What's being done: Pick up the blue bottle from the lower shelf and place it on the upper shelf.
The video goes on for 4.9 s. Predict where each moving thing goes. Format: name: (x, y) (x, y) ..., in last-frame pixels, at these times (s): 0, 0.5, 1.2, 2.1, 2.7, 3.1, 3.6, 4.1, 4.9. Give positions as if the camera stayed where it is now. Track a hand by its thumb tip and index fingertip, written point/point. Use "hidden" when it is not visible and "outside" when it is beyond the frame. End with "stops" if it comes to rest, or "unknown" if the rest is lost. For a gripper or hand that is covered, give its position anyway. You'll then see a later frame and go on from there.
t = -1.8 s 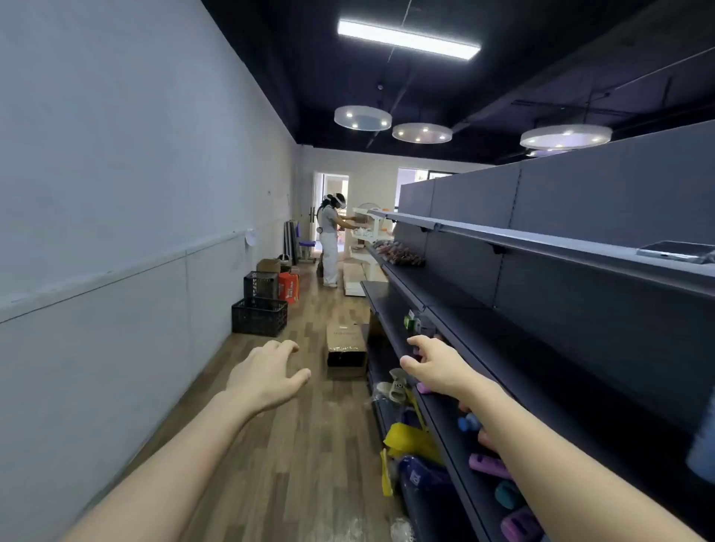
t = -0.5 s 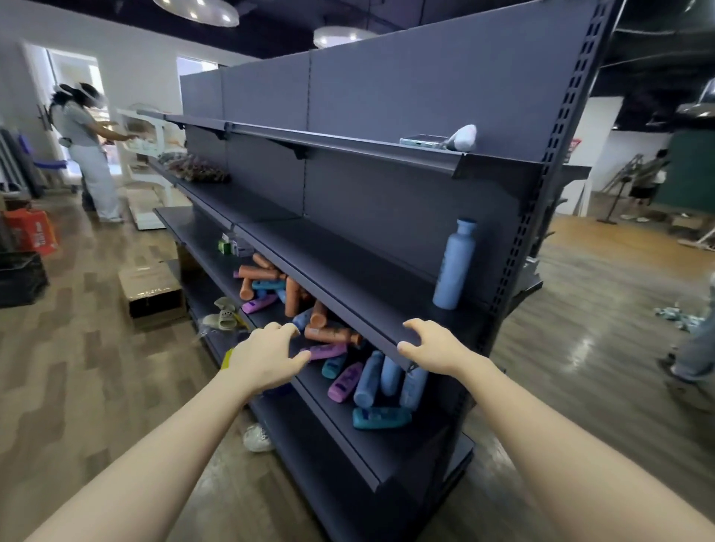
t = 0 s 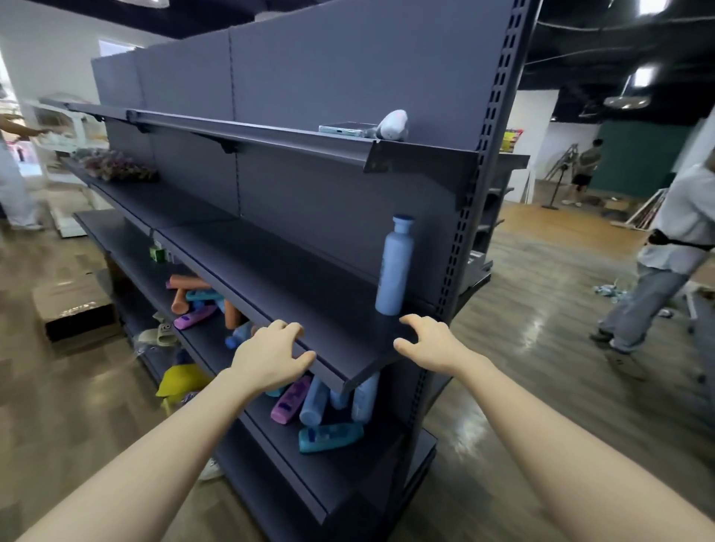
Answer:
light blue shampoo bottle: (394, 267) (394, 267) (394, 267) (394, 262) (413, 274) (401, 284) (317, 306) (139, 374) outside
left hand: (316, 345)/(304, 330) (359, 318)/(349, 300) (386, 310)/(377, 288) (392, 307)/(378, 288) (390, 313)/(374, 275) (360, 332)/(350, 296) (300, 362)/(278, 329) (122, 475)/(108, 426) outside
right hand: (395, 339)/(400, 316) (410, 313)/(416, 288) (402, 298)/(417, 278) (380, 294)/(395, 280) (375, 290)/(386, 289) (357, 299)/(367, 299) (285, 349)/(304, 346) (117, 434)/(130, 397) outside

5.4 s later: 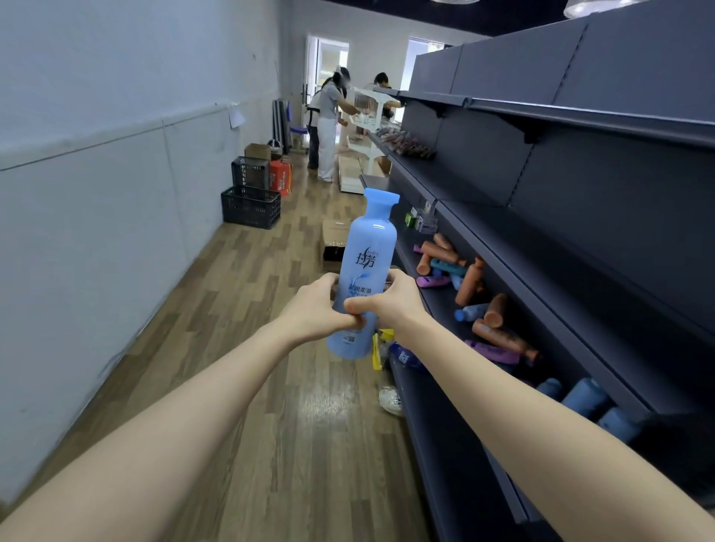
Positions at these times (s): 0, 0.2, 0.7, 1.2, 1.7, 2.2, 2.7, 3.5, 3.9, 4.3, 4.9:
light blue shampoo bottle: (363, 274) (371, 260) (392, 234) (381, 229) (355, 215) (327, 191) (319, 186) (334, 179) (345, 174) (355, 168) (356, 167)
left hand: (366, 324)/(353, 286) (370, 302)/(362, 271) (370, 258)/(359, 243) (356, 250)/(345, 238) (356, 243)/(345, 221) (332, 209)/(325, 199) (324, 203)/(316, 193) (339, 196)/(330, 187) (352, 188)/(342, 180) (362, 179)/(352, 176) (362, 177)/(355, 176)
right hand: (344, 309)/(361, 283) (354, 291)/(372, 267) (378, 255)/(395, 237) (370, 247)/(384, 232) (346, 231)/(358, 216) (318, 205)/(329, 195) (312, 196)/(321, 189) (347, 201)/(350, 200) (353, 190)/(353, 189) (357, 171)/(356, 171) (351, 171)/(357, 169)

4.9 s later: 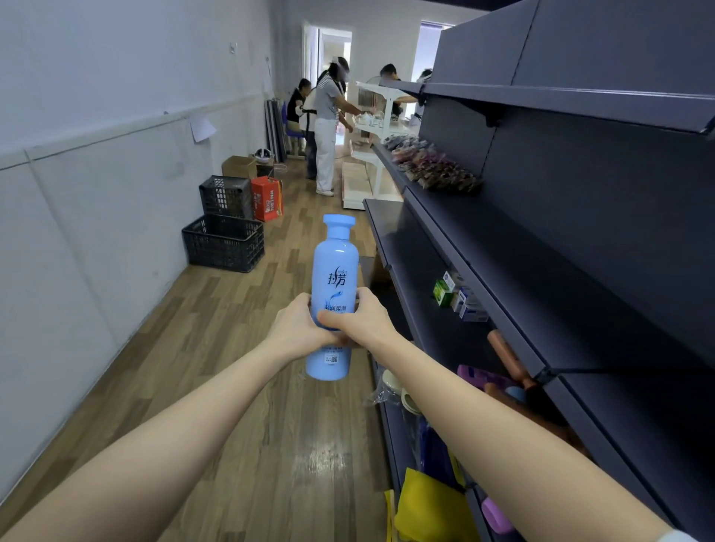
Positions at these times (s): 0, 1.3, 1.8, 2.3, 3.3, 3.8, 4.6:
light blue shampoo bottle: (333, 298) (296, 233) (313, 224) (333, 206) (350, 199) (355, 186) (412, 179)
left hand: (349, 338)/(332, 315) (301, 257)/(292, 244) (316, 246)/(307, 233) (340, 223)/(332, 216) (353, 211)/(348, 207) (355, 201)/(351, 194) (405, 192)/(411, 185)
right hand: (318, 314)/(339, 297) (280, 242)/(299, 236) (300, 234)/(310, 230) (323, 216)/(332, 213) (340, 207)/(349, 204) (344, 190)/(356, 189) (400, 182)/(414, 183)

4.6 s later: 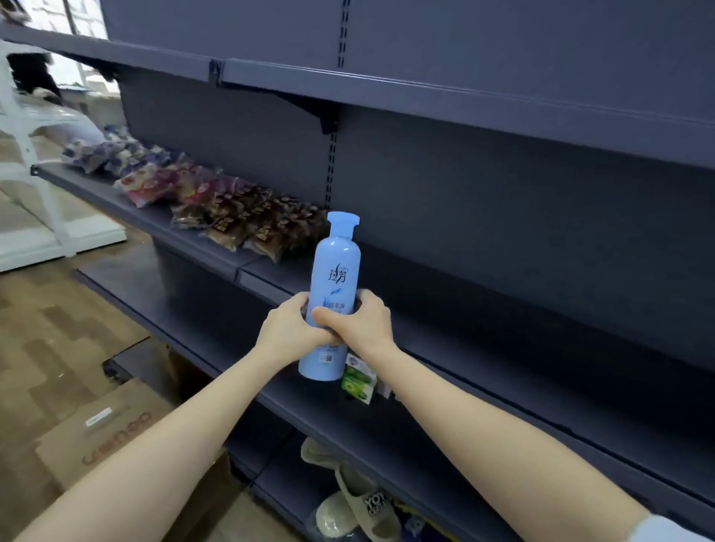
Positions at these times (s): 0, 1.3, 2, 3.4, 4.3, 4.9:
light blue shampoo bottle: (332, 296) (579, 292) (593, 286) (592, 279) stops
left hand: (343, 335)/(328, 305) (579, 331)/(558, 298) (589, 325)/(572, 294) (587, 316)/(570, 288) (565, 327)/(554, 295) (536, 355)/(524, 315)
right hand: (314, 315)/(335, 300) (554, 307)/(570, 297) (569, 306)/(592, 294) (570, 301)/(591, 287) (566, 332)/(577, 314) (554, 364)/(563, 352)

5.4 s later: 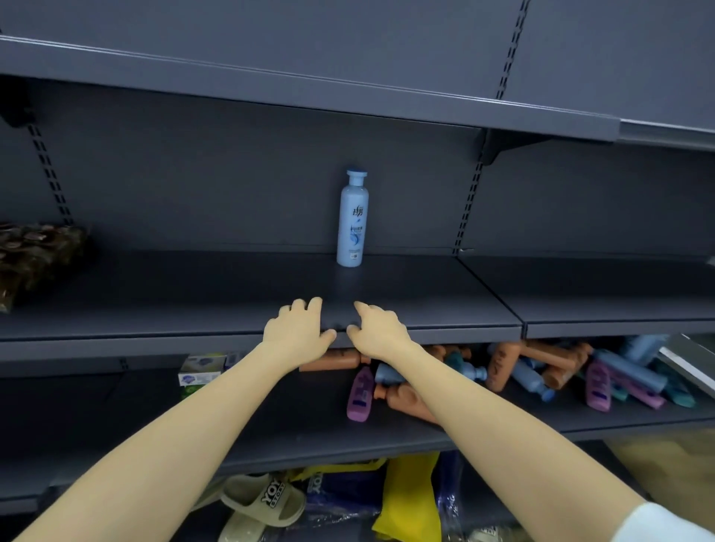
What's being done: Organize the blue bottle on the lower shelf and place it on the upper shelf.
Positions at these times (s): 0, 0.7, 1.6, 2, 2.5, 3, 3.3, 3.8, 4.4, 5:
left hand: (334, 326)/(318, 295) (371, 368)/(352, 332) (467, 428)/(435, 385) (523, 446)/(488, 404) (526, 445)/(494, 406) (477, 418)/(453, 391) (467, 418)/(445, 397) (476, 415)/(454, 397) (565, 409)/(538, 386) (605, 426)/(578, 406)
right hand: (350, 324)/(356, 301) (383, 371)/(388, 346) (481, 419)/(476, 394) (538, 436)/(530, 412) (547, 435)/(543, 418) (496, 413)/(499, 398) (481, 414)/(486, 398) (493, 411)/(497, 400) (582, 404)/(578, 393) (625, 428)/(622, 422)

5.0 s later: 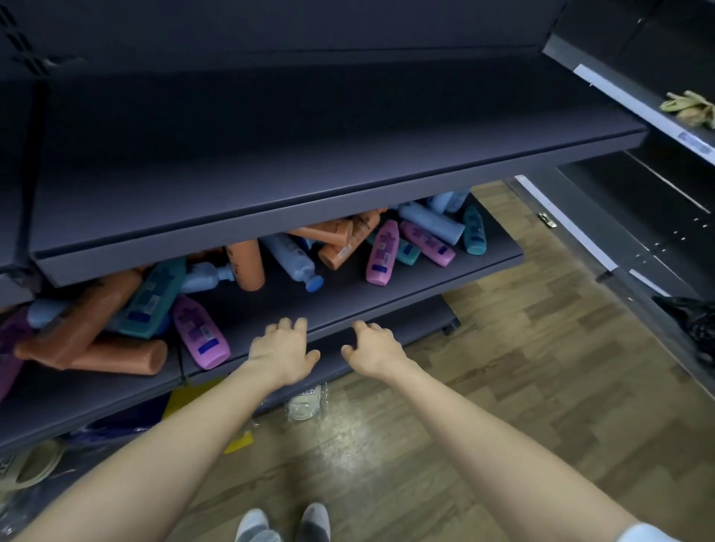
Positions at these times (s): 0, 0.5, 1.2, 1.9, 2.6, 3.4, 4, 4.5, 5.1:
light blue shampoo bottle: (290, 258) (290, 258) (290, 258) (290, 258) (285, 264) (301, 269) (319, 281) (330, 297) (323, 304)
left hand: (319, 347)/(302, 318) (311, 353)/(295, 332) (307, 337)/(300, 310) (294, 315)/(289, 290) (290, 320)/(283, 300) (296, 323)/(290, 301) (303, 328)/(293, 307) (314, 335)/(304, 313) (307, 338)/(295, 314)
right hand: (343, 344)/(355, 327) (335, 359)/(345, 343) (321, 348)/(327, 327) (299, 292)/(306, 268) (305, 300)/(303, 294) (324, 284)/(326, 283) (345, 279)/(349, 284) (353, 283)/(360, 289) (342, 286)/(349, 287)

